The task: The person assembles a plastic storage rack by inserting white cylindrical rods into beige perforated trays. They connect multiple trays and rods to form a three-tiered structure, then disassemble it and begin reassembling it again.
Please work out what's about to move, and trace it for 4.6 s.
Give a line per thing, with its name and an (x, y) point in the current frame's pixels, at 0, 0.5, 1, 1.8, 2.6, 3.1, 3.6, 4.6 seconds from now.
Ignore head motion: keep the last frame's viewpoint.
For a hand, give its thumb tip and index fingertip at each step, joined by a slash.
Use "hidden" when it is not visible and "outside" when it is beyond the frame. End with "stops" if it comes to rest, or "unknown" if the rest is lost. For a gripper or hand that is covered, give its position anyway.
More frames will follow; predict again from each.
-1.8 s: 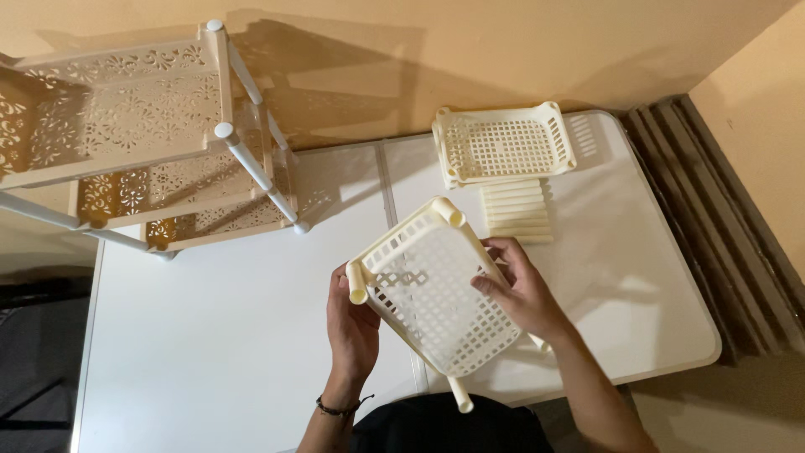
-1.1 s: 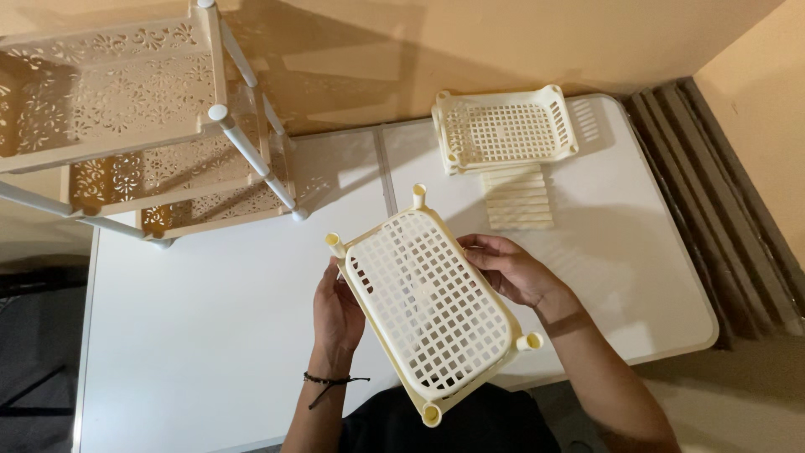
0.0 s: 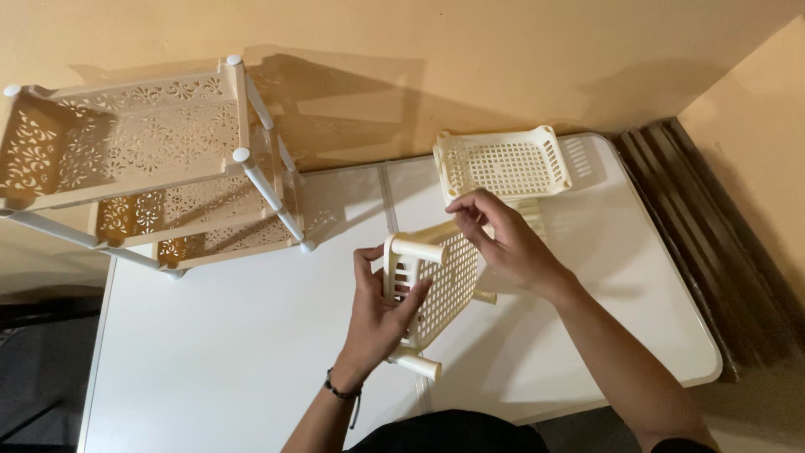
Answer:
cream perforated tray: (434, 287) (439, 310) (436, 313) (438, 318) (443, 326) (445, 346) (418, 324) (385, 320)
short cream leg tube: (419, 250) (419, 257) (428, 262) (430, 263) (435, 268) (448, 284) (484, 291) (479, 214)
short cream leg tube: (512, 276) (491, 233) hidden hidden hidden hidden hidden (446, 273)
short cream leg tube: (484, 297) hidden hidden (481, 324) (488, 334) (483, 395) (474, 366) (459, 350)
short cream leg tube: (419, 365) (442, 380) (440, 383) (437, 385) (439, 394) (419, 410) (397, 388) (340, 379)
left hand: (427, 281)/(393, 250) (437, 289)/(404, 268) (440, 294)/(402, 268) (438, 294)/(403, 269) (444, 302)/(409, 274) (448, 320)/(419, 287) (410, 294)/(385, 273) (350, 294)/(329, 277)
right hand: (455, 227)/(452, 216) (434, 274)/(439, 259) (436, 276)/(441, 258) (439, 278)/(445, 266) (450, 284)/(451, 274) (460, 298)/(462, 290) (477, 302)/(482, 290) (470, 222)/(475, 210)

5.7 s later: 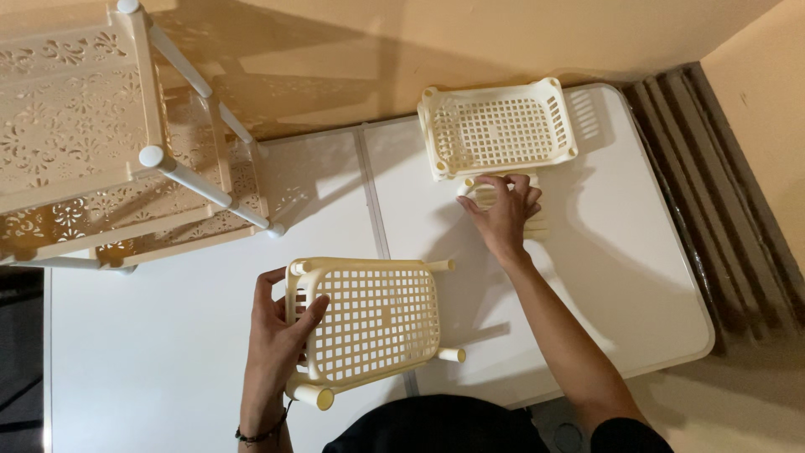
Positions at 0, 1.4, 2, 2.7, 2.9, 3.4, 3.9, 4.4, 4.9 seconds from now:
cream perforated tray: (367, 321) (383, 315) (384, 320) (386, 319) (384, 316) (385, 316) (365, 311) stops
short cream leg tube: (440, 266) (374, 350) (377, 364) (394, 349) (397, 369) (402, 361) (485, 328) (496, 279) (490, 214)
short cream leg tube: (452, 355) (401, 205) (397, 204) (399, 203) (401, 202) (403, 204) (383, 202) stops
short cream leg tube: (312, 395) (402, 351) hidden hidden hidden hidden (396, 345) (398, 342) (399, 338)
left hand: (324, 296)/(297, 274) (401, 294)/(356, 253) (407, 302)/(367, 262) (409, 301)/(370, 261) (407, 300)/(372, 262) (408, 302)/(373, 262) (383, 295)/(348, 257) (380, 297)/(343, 261) (380, 298)/(343, 263)
right hand: (460, 201)/(479, 183) (403, 269)/(401, 241) (420, 274)/(422, 255) (421, 271)/(428, 252) (421, 278)/(430, 260) (429, 279)/(443, 271) (472, 243)/(472, 208) (478, 238)/(490, 213) (477, 209)/(488, 196)

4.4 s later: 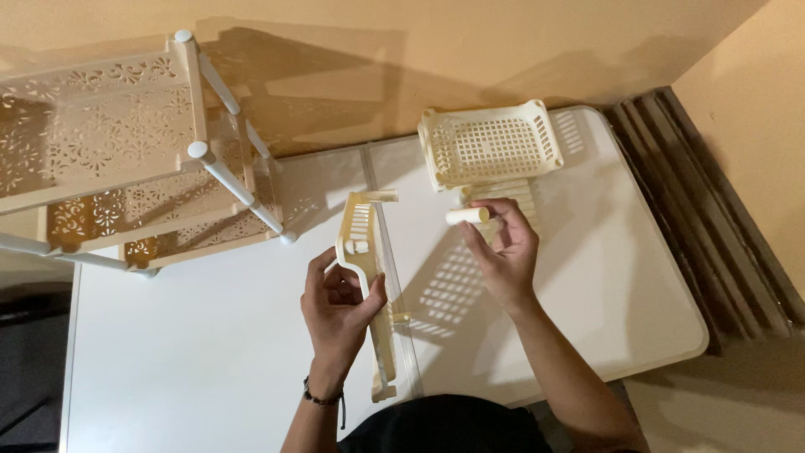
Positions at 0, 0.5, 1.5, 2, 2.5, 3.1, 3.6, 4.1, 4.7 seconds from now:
cream perforated tray: (370, 289) (371, 289) (375, 286) (401, 278) (395, 297) (386, 322) stops
short cream leg tube: (382, 196) (383, 196) (390, 197) (431, 211) (407, 231) (409, 254) stops
left hand: (382, 280)/(350, 249) (382, 280)/(350, 250) (396, 295)/(363, 269) (434, 343)/(425, 339) (390, 265)/(369, 236) (389, 275)/(386, 259) (379, 275)/(377, 261) stops
right hand: (465, 226)/(474, 205) (467, 214)/(476, 202) (462, 223)/(478, 209) (437, 276)/(416, 225) (387, 307)/(393, 251) (423, 253)/(421, 260) (403, 249)/(401, 248) (404, 261)/(406, 245) (413, 255)/(417, 250)

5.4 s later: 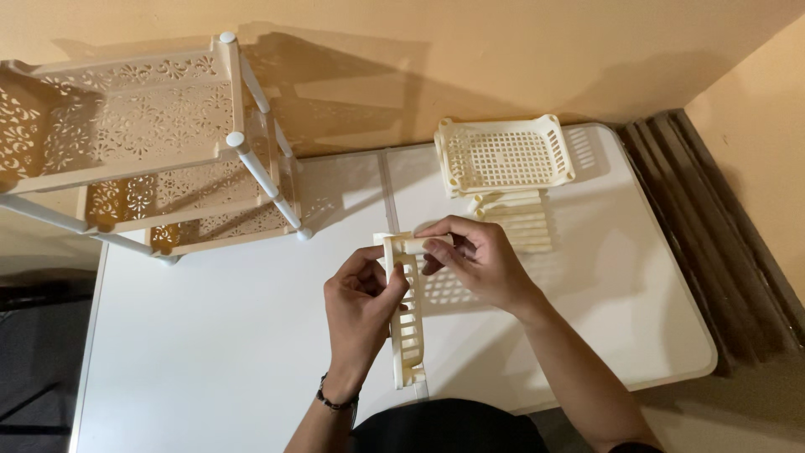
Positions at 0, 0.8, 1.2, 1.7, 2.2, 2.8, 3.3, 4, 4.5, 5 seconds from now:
cream perforated tray: (402, 308) (389, 311) (375, 314) (379, 313) (382, 314) (383, 315) (406, 256) (428, 293) (419, 325) (425, 325)
short cream leg tube: (428, 245) (441, 248) (505, 219) (491, 223) (479, 223) (478, 224) (484, 227) stops
short cream leg tube: hidden hidden hidden hidden hidden hidden (407, 175) (441, 189) (442, 243) (440, 257)
left hand: (401, 270)/(399, 254) (385, 264)/(385, 251) (368, 269)/(367, 261) (379, 286)/(374, 276) (384, 293)/(379, 283) (386, 292)/(381, 280) (432, 335)/(414, 327) (400, 316)/(379, 261) (434, 297)/(404, 240) (442, 306)/(411, 264)
right hand: (427, 247)/(418, 239) (442, 261)/(446, 248) (511, 227)/(491, 204) (482, 236)/(493, 222) (471, 234)/(481, 224) (468, 236)/(484, 220) (496, 224)/(475, 228) (448, 259)/(430, 256) (446, 265)/(439, 255) (452, 250)/(443, 250)

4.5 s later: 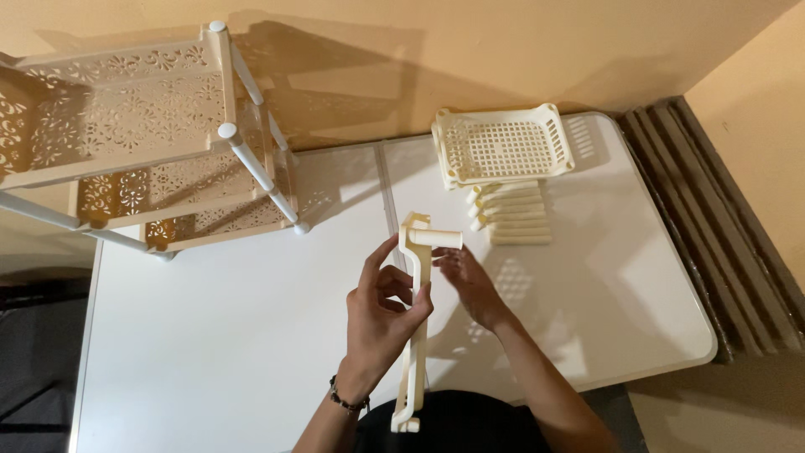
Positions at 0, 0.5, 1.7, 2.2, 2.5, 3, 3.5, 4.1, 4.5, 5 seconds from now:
short cream leg tube: (436, 238) (434, 251) (445, 257) (441, 255) (445, 258) (445, 255) (445, 255) (446, 259) (443, 256) (452, 260)
left hand: (428, 292)/(398, 235) (438, 301)/(405, 259) (441, 305)/(409, 262) (435, 304)/(403, 262) (437, 305)/(405, 263) (434, 306)/(403, 264) (437, 306)/(404, 263) (437, 308)/(406, 265) (433, 306)/(403, 262) (438, 311)/(411, 266)
right hand: (442, 260)/(435, 249) (446, 244)/(438, 244) (448, 261)/(447, 249) (449, 262)/(452, 249) (454, 260)/(451, 248) (445, 264)/(446, 249) (442, 267)/(447, 250) (448, 268)/(454, 253) (456, 261)/(455, 245) (462, 258)/(464, 267)

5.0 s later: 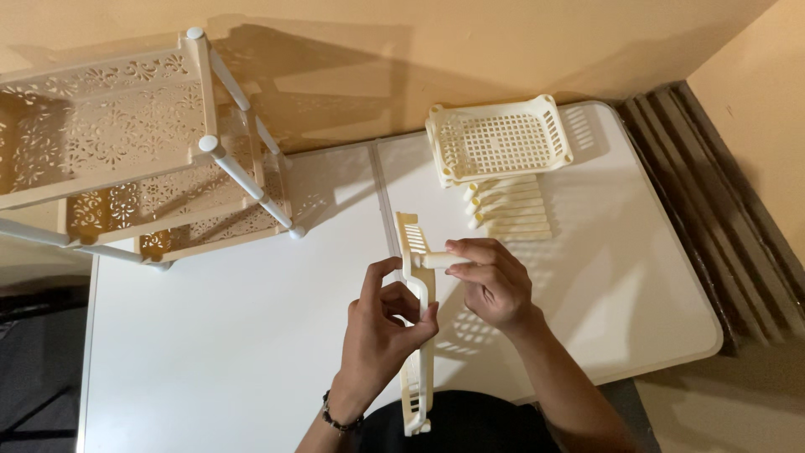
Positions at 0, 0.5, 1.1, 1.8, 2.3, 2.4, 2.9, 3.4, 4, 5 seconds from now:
cream perforated tray: (416, 321) (389, 312) (382, 306) (376, 288) (395, 265) (404, 265) (421, 265) (414, 267) (418, 261) (505, 130)
short cream leg tube: (445, 260) (533, 211) (479, 235) stops
left hand: (434, 311)/(406, 267) (399, 292)/(364, 253) (387, 292)/(349, 256) (373, 287)/(330, 254) (373, 311)/(324, 297) (370, 320)/(329, 309) (335, 305)/(339, 287) (327, 298)/(332, 284) (319, 283)/(329, 266) (444, 155)/(433, 130)
right hand: (457, 257)/(459, 266) (530, 221)/(528, 199) (472, 244)/(480, 231) (478, 250)/(503, 232) (481, 272)/(463, 265) (480, 268)/(465, 258) (515, 239)/(500, 224) (508, 247)/(503, 232) (523, 248)/(512, 229) (581, 131)/(575, 120)

